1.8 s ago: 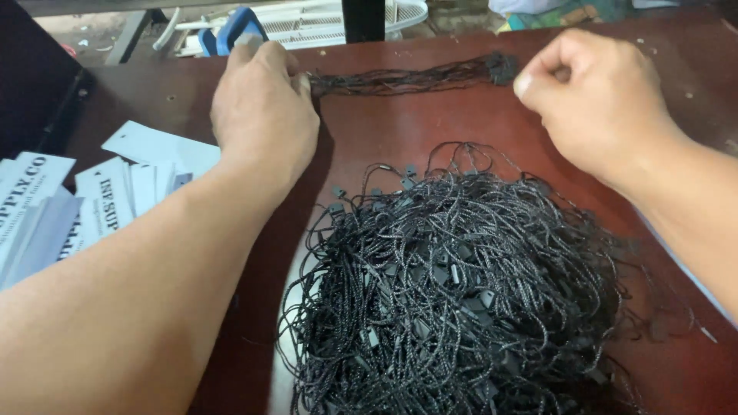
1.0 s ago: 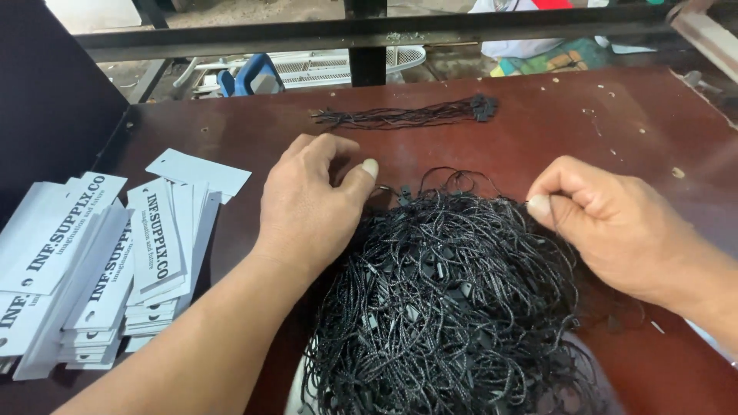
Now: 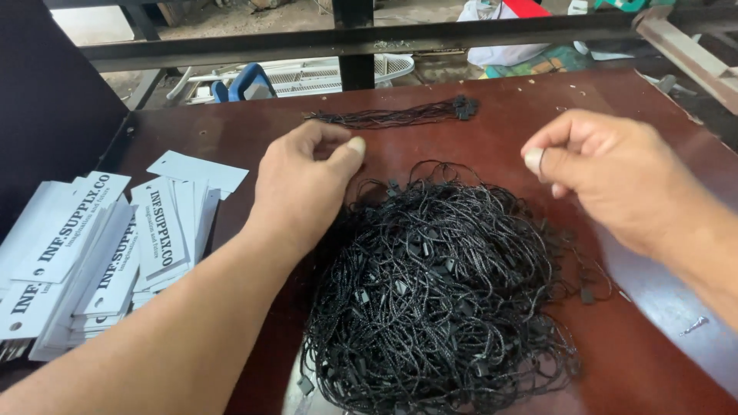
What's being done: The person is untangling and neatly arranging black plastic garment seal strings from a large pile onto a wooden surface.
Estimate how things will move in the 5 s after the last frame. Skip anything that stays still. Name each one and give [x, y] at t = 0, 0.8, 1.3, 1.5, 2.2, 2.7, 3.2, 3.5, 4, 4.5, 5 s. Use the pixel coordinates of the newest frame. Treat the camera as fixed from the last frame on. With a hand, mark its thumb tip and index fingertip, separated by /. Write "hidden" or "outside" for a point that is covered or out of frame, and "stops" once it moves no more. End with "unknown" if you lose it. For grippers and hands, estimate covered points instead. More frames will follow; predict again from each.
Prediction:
black seal string: [540, 171] [499, 114] [435, 125] [429, 130] [502, 144] [412, 134] [425, 103] [456, 76] [426, 122] [416, 125] [410, 133]
left hand: [355, 144]/[357, 147] [387, 138]/[397, 130] [305, 140]/[324, 144] [312, 157]/[332, 150] [329, 151]/[341, 150] [350, 136]/[379, 126] [353, 104]/[390, 88] [426, 79]/[458, 58] [316, 134]/[342, 135] [337, 144]/[335, 160] [342, 143]/[347, 132]
right hand: [533, 161]/[526, 160] [541, 76]/[541, 79] [510, 123]/[505, 115] [500, 115]/[502, 120] [514, 142]/[514, 130] [451, 130]/[442, 142] [470, 96]/[473, 108] [435, 102]/[402, 66] [515, 124]/[510, 116] [494, 124]/[486, 129] [485, 112]/[486, 101]

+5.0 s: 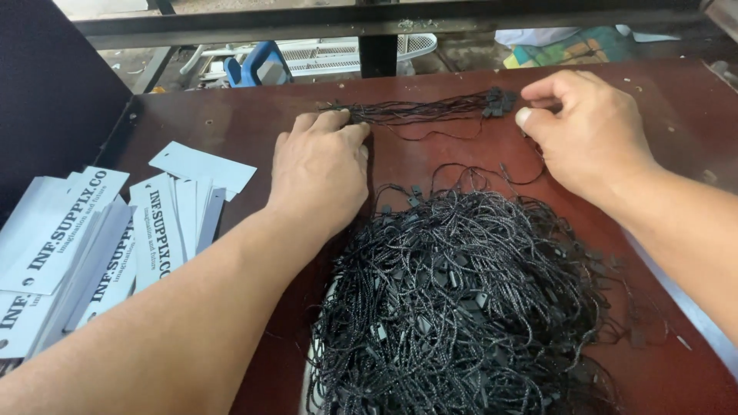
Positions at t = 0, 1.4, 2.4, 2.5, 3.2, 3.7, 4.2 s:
black seal string: [436, 134] [451, 136] [425, 125] [423, 126] [424, 125] [425, 135] [421, 136]
left hand: [359, 143]/[365, 129] [399, 169]/[399, 148] [391, 175]/[371, 150] [391, 174]/[371, 152] [391, 175]/[371, 146] [393, 176]/[373, 146] [392, 176]/[372, 152]
right hand: [525, 113]/[526, 99] [571, 158]/[525, 141] [477, 145]/[471, 118] [480, 153]/[473, 130] [504, 129]/[489, 103] [494, 139]/[486, 138] [527, 116]/[510, 117]

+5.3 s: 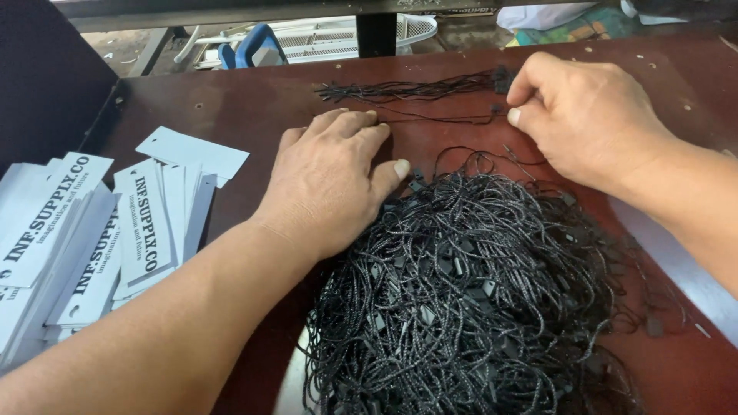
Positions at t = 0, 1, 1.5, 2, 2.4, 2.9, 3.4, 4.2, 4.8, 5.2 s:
black seal string: [432, 118] [431, 120] [439, 101] [433, 96] [433, 96] hidden hidden hidden hidden hidden
black seal string: hidden hidden hidden [563, 102] [554, 115] [525, 124] [523, 140] [483, 109] [537, 85] [498, 131]
left hand: [404, 160]/[383, 129] [410, 165]/[387, 129] [412, 148]/[387, 119] [384, 134]/[365, 107] [414, 171]/[388, 136] [546, 108]/[485, 71] [556, 127]/[517, 91] [384, 77]/[384, 94] [461, 88]/[468, 106] [351, 110]/[362, 128]
right hand: [520, 111]/[520, 107] [518, 98]/[500, 96] [534, 105]/[509, 97] [588, 161]/[562, 136] [568, 119]/[550, 116] [515, 134]/[518, 130] [529, 103]/[510, 89] [597, 97]/[602, 88] [594, 84]/[611, 78] [562, 118]/[562, 115]

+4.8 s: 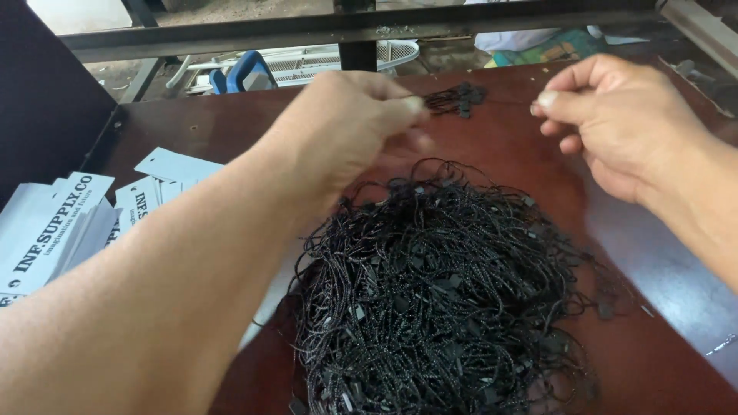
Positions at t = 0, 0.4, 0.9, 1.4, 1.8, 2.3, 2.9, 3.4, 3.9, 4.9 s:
black seal string: [490, 104] [462, 144] [465, 106] [411, 143] [407, 139] [405, 130] [412, 125] [407, 125] [409, 126] [409, 113]
bundle of aligned black seal strings: [441, 101] [441, 101] [441, 101] [441, 101] [441, 101] [441, 101] [441, 101] [441, 101] [441, 101] [397, 105]
left hand: [423, 108]/[430, 123] [331, 129]/[342, 144] [419, 115]/[423, 121] [319, 141]/[320, 148] [299, 132]/[316, 134] [333, 135]/[318, 138] [337, 123]/[312, 110] [309, 139]/[312, 129] [373, 129]/[380, 129] [390, 141]/[363, 121]
right hand: [543, 102]/[555, 96] [517, 132]/[517, 129] [507, 89]/[506, 83] [500, 134]/[498, 141] [518, 134]/[496, 131] [489, 129]/[480, 120] [494, 120]/[492, 95] [514, 143]/[494, 141] [468, 148]/[456, 131] [463, 136]/[461, 116]

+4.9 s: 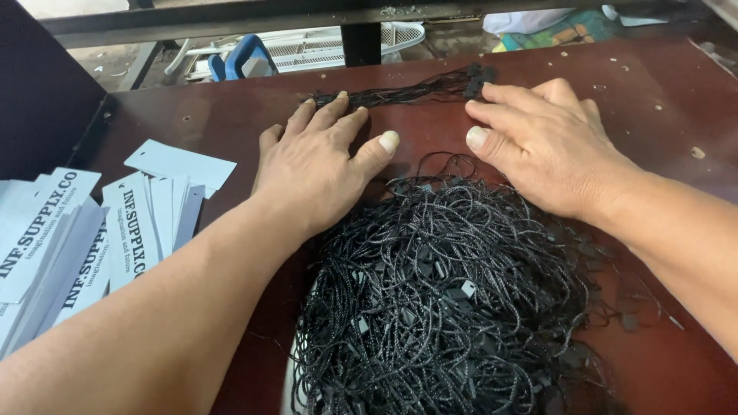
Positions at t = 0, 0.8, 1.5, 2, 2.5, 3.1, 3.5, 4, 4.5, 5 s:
black seal string: hidden [522, 203] [549, 187] [556, 207] [519, 166] [526, 175] [538, 177] [522, 156] [580, 74] [497, 125]
left hand: [392, 133]/[363, 111] [380, 175]/[382, 170] [383, 192]/[384, 183] [382, 188]/[381, 179] [488, 196]/[480, 205] [478, 195]/[471, 191] [475, 196]/[471, 185] [483, 171]/[469, 163] [554, 134]/[547, 169] [420, 128]/[430, 143]
right hand: [472, 127]/[469, 105] [532, 215]/[517, 212] [559, 185]/[560, 183] [561, 181]/[562, 195] [533, 150]/[517, 142] [540, 171]/[528, 151] [560, 162]/[535, 150] [538, 126]/[517, 130] [619, 19]/[603, 13] [611, 116]/[599, 110]

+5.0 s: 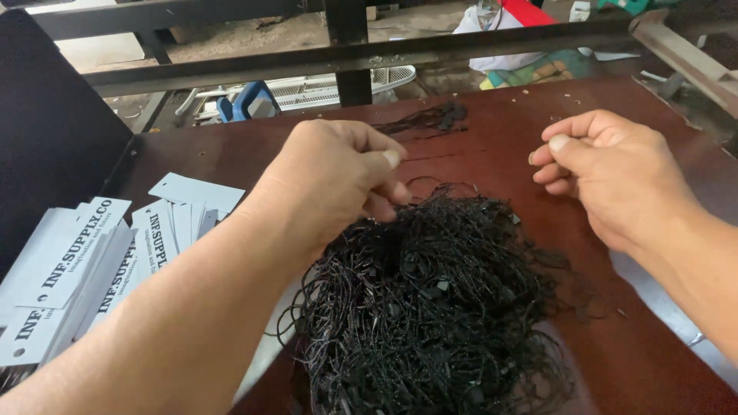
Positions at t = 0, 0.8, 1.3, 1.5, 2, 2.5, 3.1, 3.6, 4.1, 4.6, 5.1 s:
black seal string: [461, 154] [394, 167] [396, 165] [395, 166] [392, 152] [394, 147] [396, 147] [396, 137] [392, 129] hidden hidden
bundle of aligned black seal strings: [404, 122] [404, 122] [404, 122] [404, 122] [404, 122] [404, 122] [404, 122] [382, 130] [383, 123] stops
left hand: [395, 159]/[405, 170] [315, 160]/[322, 170] [319, 165]/[319, 150] [327, 165]/[330, 158] [349, 166]/[324, 151] [354, 162]/[345, 162] [379, 182]/[357, 149] [384, 165]/[340, 141] [378, 155]/[340, 136] [343, 150]/[326, 144] [332, 148]/[335, 158]
right hand: [558, 145]/[547, 140] [471, 151]/[465, 158] [490, 153]/[466, 150] [486, 162]/[457, 154] [470, 148]/[452, 128] [471, 152]/[456, 133] [465, 150]/[454, 138] [452, 150]/[448, 137] [452, 141]/[443, 123] [490, 203]/[474, 200] [510, 219]/[499, 220]

